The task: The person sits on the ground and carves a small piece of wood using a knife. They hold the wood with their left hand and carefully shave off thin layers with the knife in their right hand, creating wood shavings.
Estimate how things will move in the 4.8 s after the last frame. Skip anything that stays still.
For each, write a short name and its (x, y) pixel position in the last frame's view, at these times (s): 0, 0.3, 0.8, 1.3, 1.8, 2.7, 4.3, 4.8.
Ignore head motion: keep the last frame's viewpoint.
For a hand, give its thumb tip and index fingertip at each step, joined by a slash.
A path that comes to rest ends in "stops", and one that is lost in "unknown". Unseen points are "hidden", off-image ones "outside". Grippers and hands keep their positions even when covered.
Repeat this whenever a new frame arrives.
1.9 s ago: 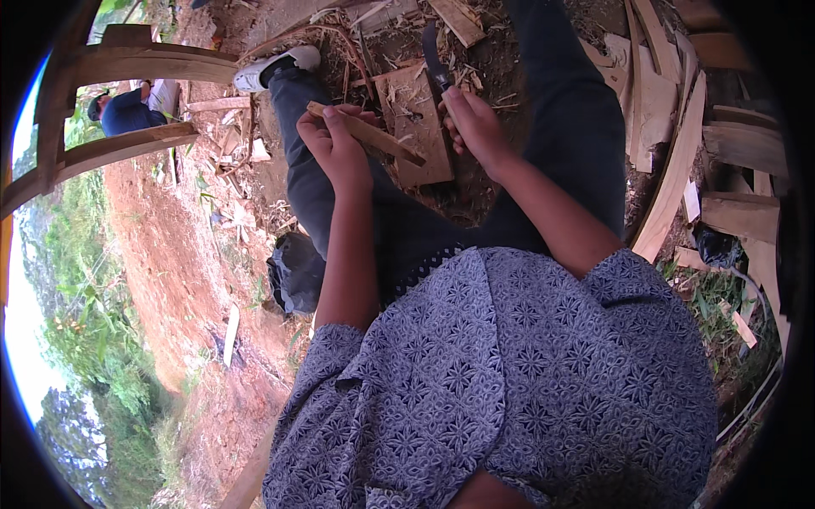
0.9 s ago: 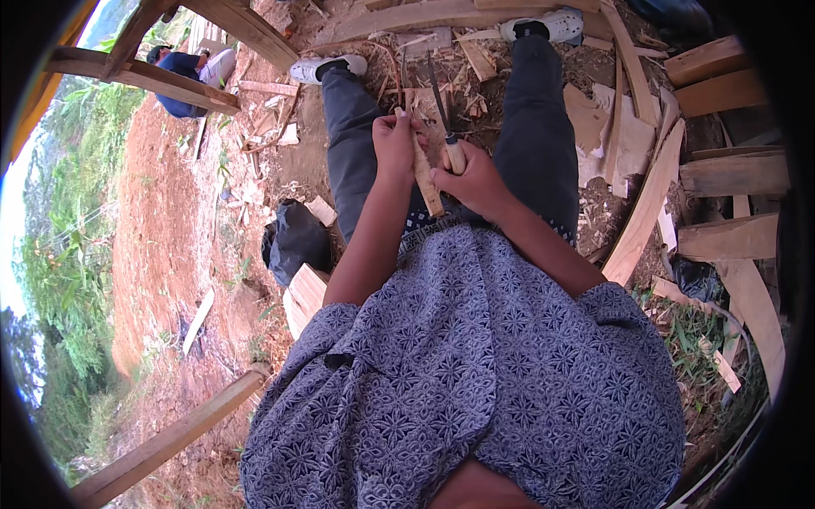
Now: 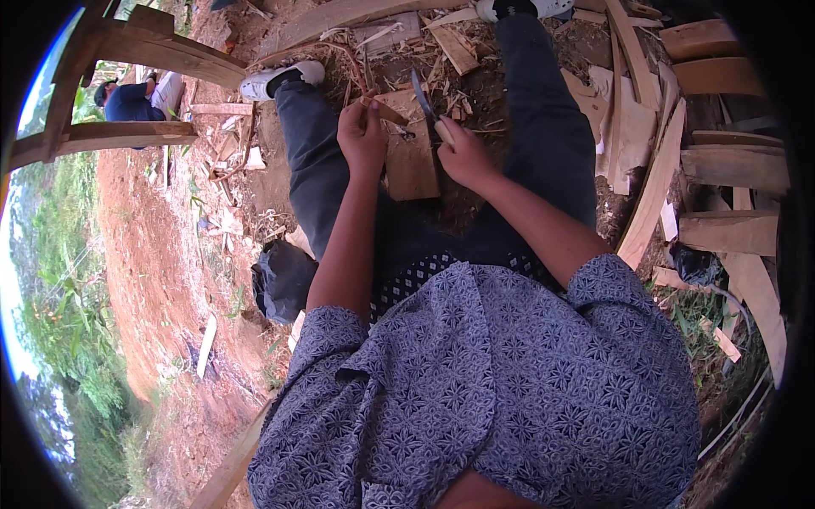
curved knife with wooden handle: (430, 112) (423, 130) (415, 107) (418, 130) (413, 121) (416, 126) (434, 122) (423, 97)
left hand: (372, 105)/(374, 99) (378, 102)/(378, 99) (376, 108)/(368, 116) (381, 108)/(373, 115) (381, 107)/(372, 116) stops
right hand: (442, 144)/(442, 117) (436, 152)/(430, 125) (426, 141)/(426, 116) (434, 154)/(428, 131) (426, 145)/(421, 116) (429, 154)/(426, 128) (437, 147)/(439, 121) (428, 134)/(431, 103)

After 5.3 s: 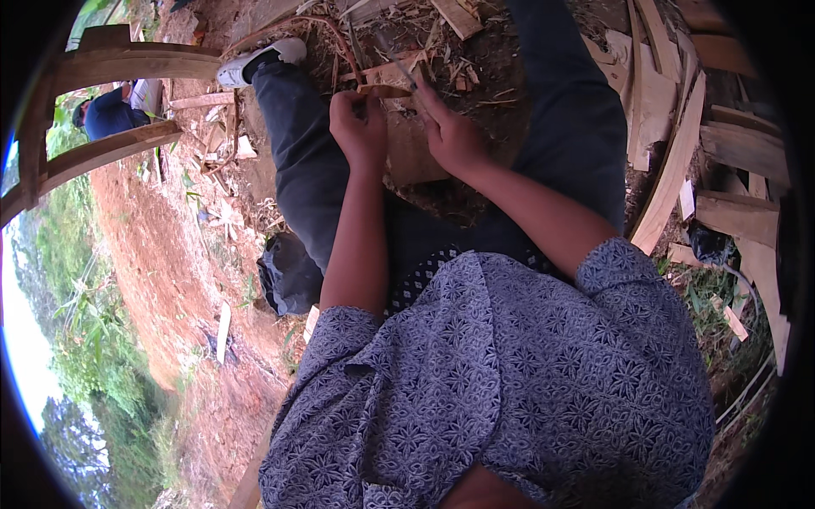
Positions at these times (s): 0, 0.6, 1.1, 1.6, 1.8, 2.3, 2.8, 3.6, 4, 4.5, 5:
curved knife with wooden handle: (414, 83) (421, 102) (410, 79) (412, 87) (415, 99) (412, 90) (416, 75) (416, 82) (422, 108) (413, 75) (421, 100)
left hand: (373, 91)/(361, 103) (371, 93)/(360, 103) (375, 93)/(367, 88) (372, 93)/(362, 91) (372, 93)/(363, 91) (375, 91)/(367, 90) (375, 98)/(366, 93) (378, 95)/(372, 88) (379, 95)/(372, 92) (375, 97)/(368, 91) (367, 100)/(362, 94)

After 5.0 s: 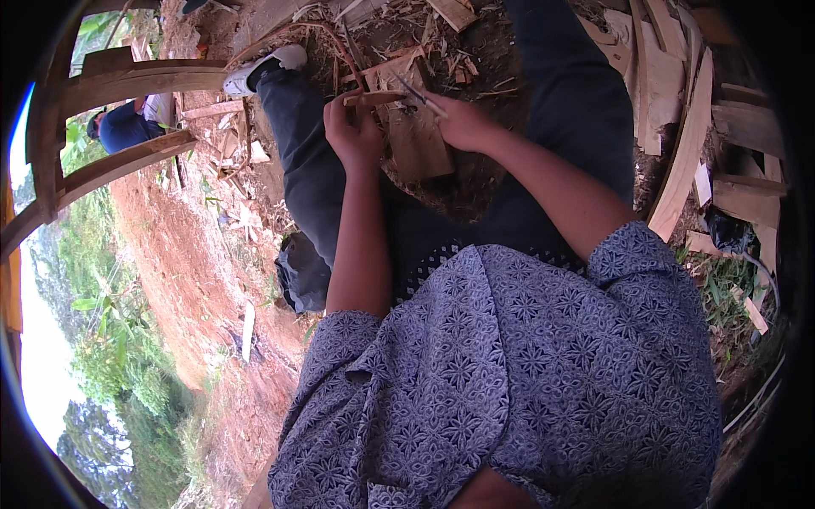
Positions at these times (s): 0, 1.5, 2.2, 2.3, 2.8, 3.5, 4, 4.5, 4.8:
small flat wooden stick: (377, 98) (380, 214) (355, 155) (355, 142) (415, 129) (367, 92) (369, 81) (375, 83) (376, 84)
curved knife with wooden handle: (418, 97) (517, 149) (455, 137) (451, 129) (402, 71) (426, 95) (419, 79) (412, 89) (412, 93)
left hand: (362, 102)/(357, 97) (364, 243)/(417, 234) (369, 166)/(370, 161) (360, 160)/(364, 148) (413, 126)/(398, 95) (345, 86)/(345, 85) (348, 81)/(347, 80) (357, 87)/(353, 87) (360, 88)/(355, 86)
right hand: (440, 116)/(428, 88) (481, 189)/(487, 181) (443, 189)/(447, 172) (439, 177)/(441, 160) (409, 106)/(418, 95) (437, 118)/(434, 97) (426, 100)/(422, 75) (418, 102)/(409, 80) (419, 101)/(408, 77)

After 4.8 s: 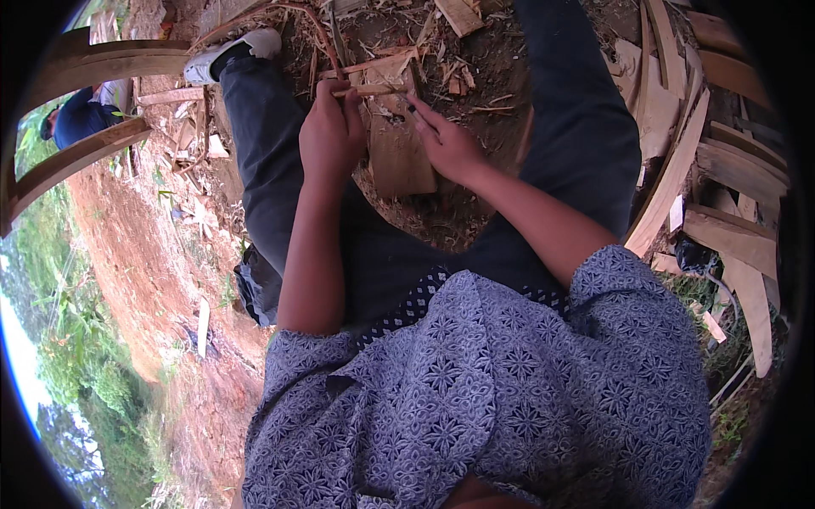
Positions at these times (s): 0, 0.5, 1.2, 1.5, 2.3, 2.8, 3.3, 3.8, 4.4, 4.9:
curved knife with wooden handle: (411, 104) (412, 87) (413, 92) (411, 85) (402, 95) (404, 96) (400, 73) (412, 85) (414, 71) (417, 97)
right hand: (418, 115)/(408, 85) (419, 118)/(410, 87) (420, 115)/(412, 89) (422, 109)/(416, 82) (418, 109)/(407, 82) (416, 107)/(404, 82) (414, 109)/(403, 80) (428, 101)/(417, 71) (425, 104)/(415, 75) (427, 111)/(419, 86)

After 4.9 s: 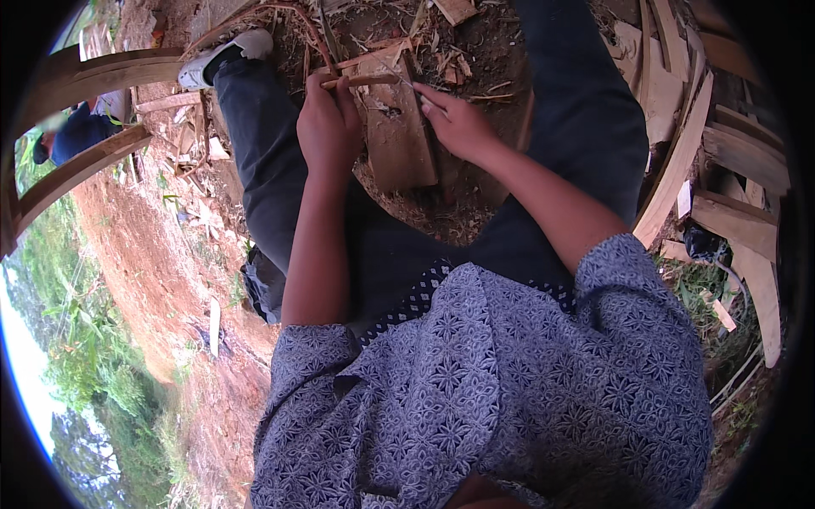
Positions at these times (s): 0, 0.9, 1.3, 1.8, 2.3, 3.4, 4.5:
small flat wooden stick: (364, 80) (366, 81) (371, 81) (368, 79) (370, 85) (369, 82) (414, 213)
curved knife with wooden handle: (413, 88) (403, 82) (410, 85) (408, 70) (405, 83) (406, 79) (564, 163)
left hand: (345, 79)/(338, 82) (350, 81)/(340, 82) (357, 87)/(347, 86) (352, 82)/(343, 82) (354, 84)/(345, 83) (354, 85)/(344, 84) (308, 231)/(352, 198)
right hand: (424, 102)/(414, 76) (423, 105)/(412, 81) (429, 107)/(419, 80) (421, 101)/(411, 72) (421, 100)/(410, 73) (418, 105)/(408, 78) (503, 220)/(510, 209)

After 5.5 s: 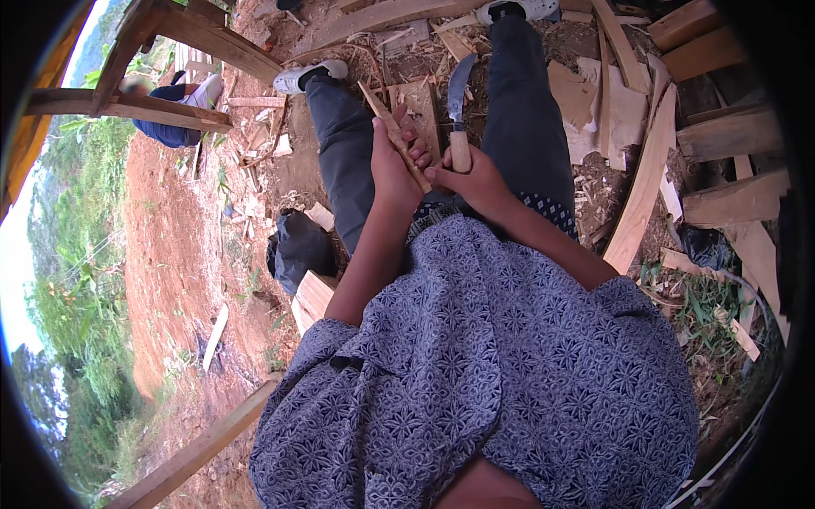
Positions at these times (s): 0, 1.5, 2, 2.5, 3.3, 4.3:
small flat wooden stick: (395, 135) (398, 103) (404, 113) (410, 124) (408, 128) (406, 129)
curved knife with wooden handle: (457, 117) (450, 107) (440, 113) (435, 127) (422, 116) (415, 119)
left hand: (372, 121)/(407, 110) (398, 104)/(393, 100) (394, 112)/(391, 114) (405, 140)/(394, 145) (395, 146)/(391, 148) (396, 149)/(393, 149)
right hand: (428, 173)/(444, 167) (449, 120)/(450, 128) (441, 125)/(442, 124) (434, 130)/(435, 127) (429, 117)/(434, 118) (423, 123)/(428, 124)

